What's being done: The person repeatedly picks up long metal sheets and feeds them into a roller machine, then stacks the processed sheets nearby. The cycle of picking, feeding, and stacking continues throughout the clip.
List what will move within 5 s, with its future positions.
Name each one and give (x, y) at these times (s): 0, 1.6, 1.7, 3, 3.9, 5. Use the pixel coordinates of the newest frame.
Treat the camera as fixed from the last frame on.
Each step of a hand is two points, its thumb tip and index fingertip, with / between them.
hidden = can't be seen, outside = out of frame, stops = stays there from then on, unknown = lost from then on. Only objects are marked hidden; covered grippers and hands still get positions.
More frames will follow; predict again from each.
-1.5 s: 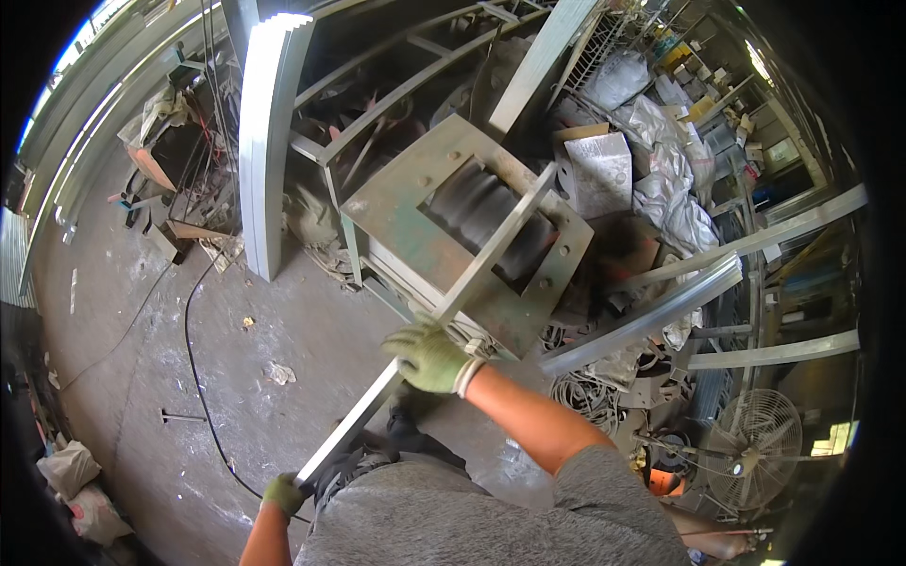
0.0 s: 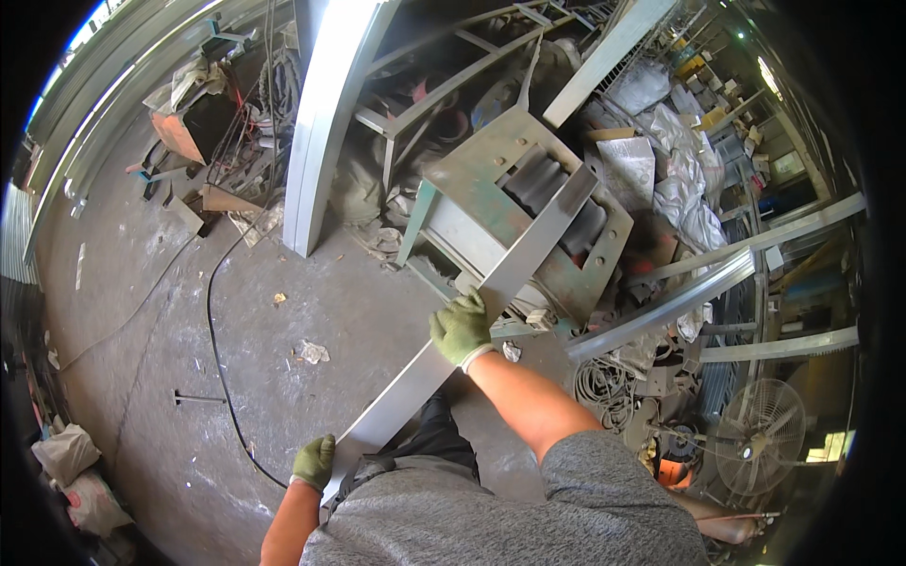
long flat metal sheet: (456, 340) (516, 256) (512, 257) (498, 269) (525, 253) (467, 323)
left hand: (331, 438)/(330, 450) (405, 414)/(398, 389) (403, 418)/(399, 390) (365, 419)/(367, 399) (433, 366)/(409, 369) (354, 443)/(344, 445)
right hand: (434, 316)/(442, 323) (467, 270)/(482, 280) (467, 265)/(481, 278) (444, 281)/(460, 295) (483, 236)/(489, 250) (403, 331)/(420, 342)

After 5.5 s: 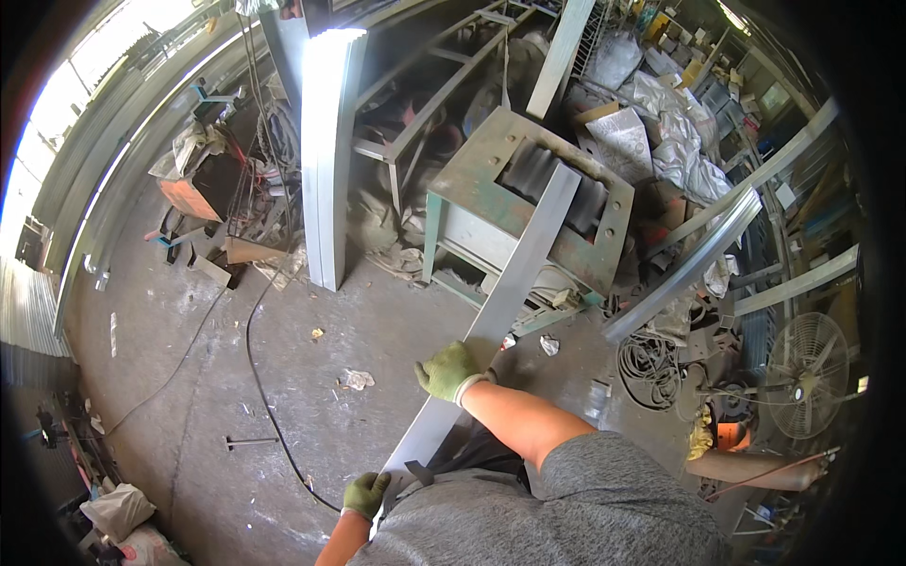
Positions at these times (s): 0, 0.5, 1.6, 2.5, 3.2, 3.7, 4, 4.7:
long flat metal sheet: (481, 344) (453, 348) (526, 226) (382, 106) (357, 78) (361, 119) (362, 127) (362, 117)
left hand: (389, 477)/(382, 481) (348, 495)/(338, 499) (516, 273)/(442, 191) (404, 131)/(365, 104) (387, 119)/(348, 107) (361, 186)/(379, 199) (366, 182)/(381, 197) (371, 184)/(372, 200)
right hand: (418, 367)/(437, 373) (473, 323)/(501, 296) (445, 317)/(439, 303) (576, 407)/(579, 402) (533, 351)/(532, 346) (541, 346)/(543, 344) (546, 348)/(550, 346) (534, 312)/(535, 319)

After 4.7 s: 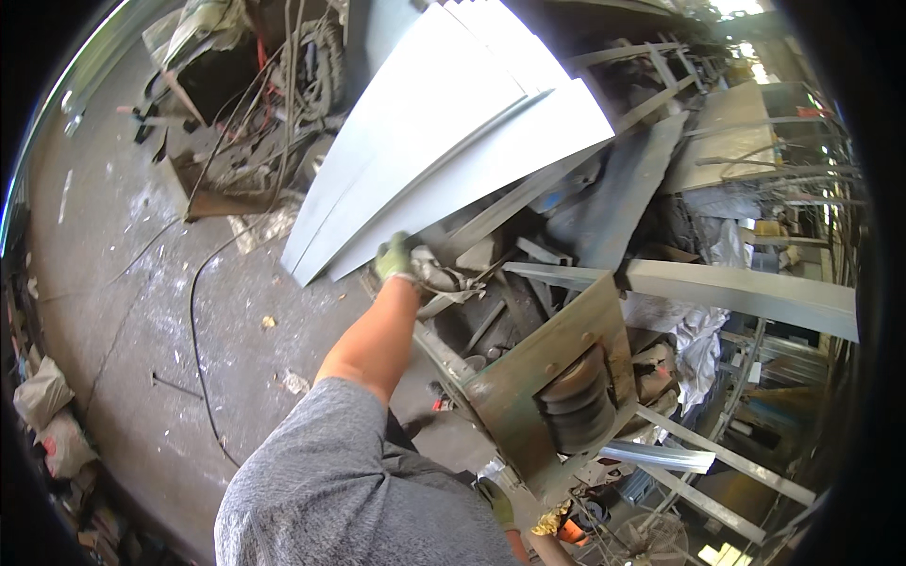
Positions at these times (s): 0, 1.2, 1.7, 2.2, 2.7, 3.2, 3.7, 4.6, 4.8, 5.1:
long flat metal sheet: (442, 191) (456, 189) (457, 190) (389, 209) stops
long flat metal sheet: hidden hidden hidden hidden hidden hidden hidden (649, 450) (645, 461) (626, 491)
left hand: (400, 232)/(390, 238) (394, 241)/(395, 243) (393, 240)/(395, 240) (327, 336)/(324, 325) (349, 368)/(344, 364) (360, 414)/(346, 400) (366, 435)/(355, 424) (372, 522)/(350, 510) (375, 512)/(355, 499) (376, 492)/(363, 475)
right hand: (480, 484)/(478, 478) (475, 477)/(478, 470) (471, 475)/(474, 468) (467, 490)/(469, 485) (480, 508)/(474, 504) (516, 496)/(514, 493) (582, 481)/(589, 485) (661, 443)/(664, 453) (655, 454)/(659, 462) (636, 484)/(645, 486)

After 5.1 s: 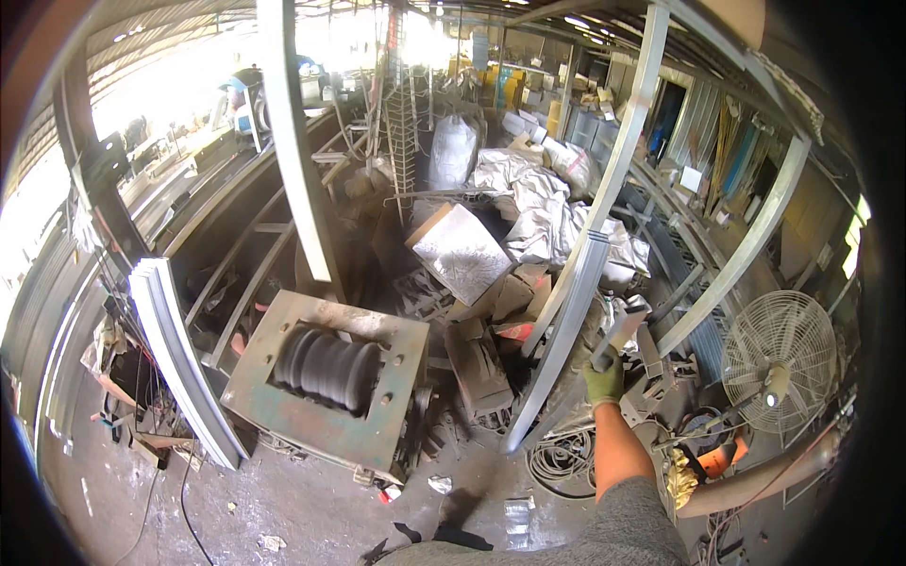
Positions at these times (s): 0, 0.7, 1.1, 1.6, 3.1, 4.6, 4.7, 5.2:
long flat metal sheet: (592, 379) (412, 482) (343, 473) (309, 499) (339, 413) (341, 418) (343, 418) (327, 461)
left hand: outside outside/(297, 547) outside/(279, 555) outside (313, 501)/(310, 499) (323, 520)/(320, 519) (321, 535)/(319, 533) outside
right hand: (586, 361)/(606, 350) (428, 469)/(428, 456) (341, 471)/(348, 451) (296, 475)/(302, 472) (326, 450)/(327, 459) (341, 440)/(351, 446) (334, 425)/(352, 432) (318, 450)/(337, 449)

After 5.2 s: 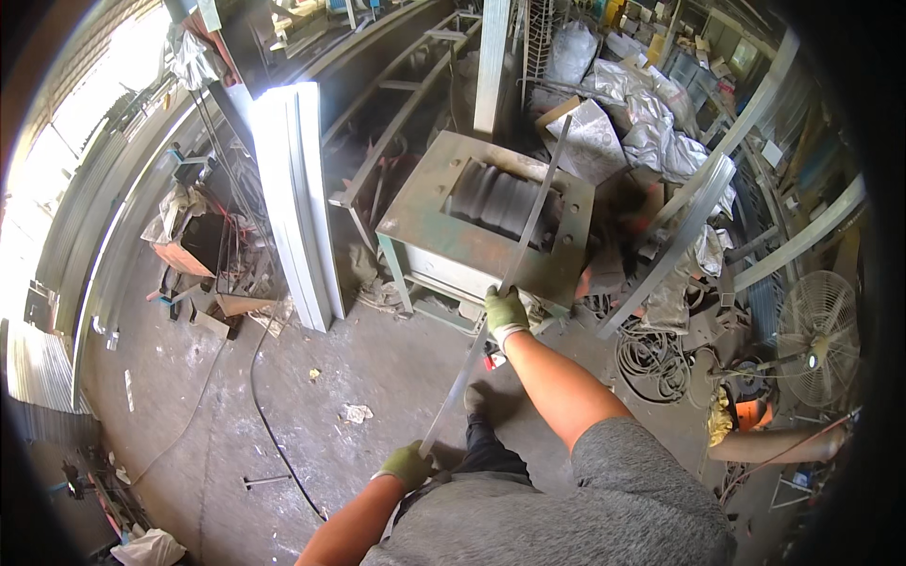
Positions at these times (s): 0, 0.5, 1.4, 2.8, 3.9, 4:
long flat metal sheet: (501, 297) (471, 360) (467, 298) (486, 282) (457, 367) (458, 366)
left hand: (432, 456)/(427, 451) (380, 529)/(376, 523) (400, 474)/(387, 471) (432, 393)/(423, 409) (382, 500)/(380, 509) (381, 503)/(379, 511)
right hand: (491, 286)/(502, 289) (432, 399)/(452, 395) (444, 286)/(491, 283) (484, 226)/(498, 208) (433, 356)/(451, 327) (431, 362)/(449, 332)

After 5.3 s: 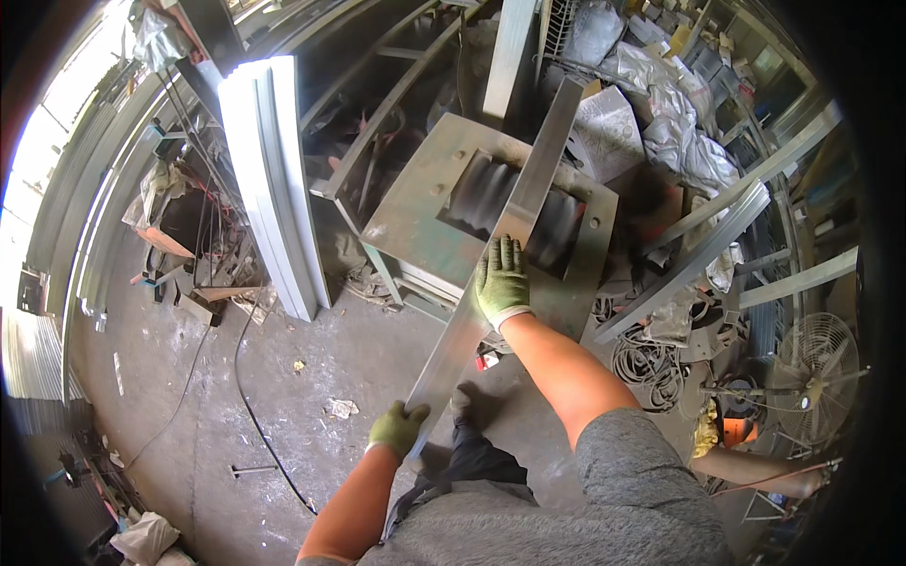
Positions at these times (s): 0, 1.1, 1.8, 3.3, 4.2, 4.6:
long flat metal sheet: (493, 276) (526, 209) (513, 235) (520, 228) (478, 328) (448, 384)
left hand: (427, 409)/(408, 416) (509, 263)/(483, 279) (486, 315)/(464, 325) (491, 314)/(465, 329) (425, 445)/(411, 449) (368, 516)/(363, 522)
right hand: (480, 264)/(495, 240) (516, 202)/(526, 189) (500, 248)/(512, 227) (510, 210)/(523, 193) (458, 343)/(478, 310) (402, 465)/(413, 432)

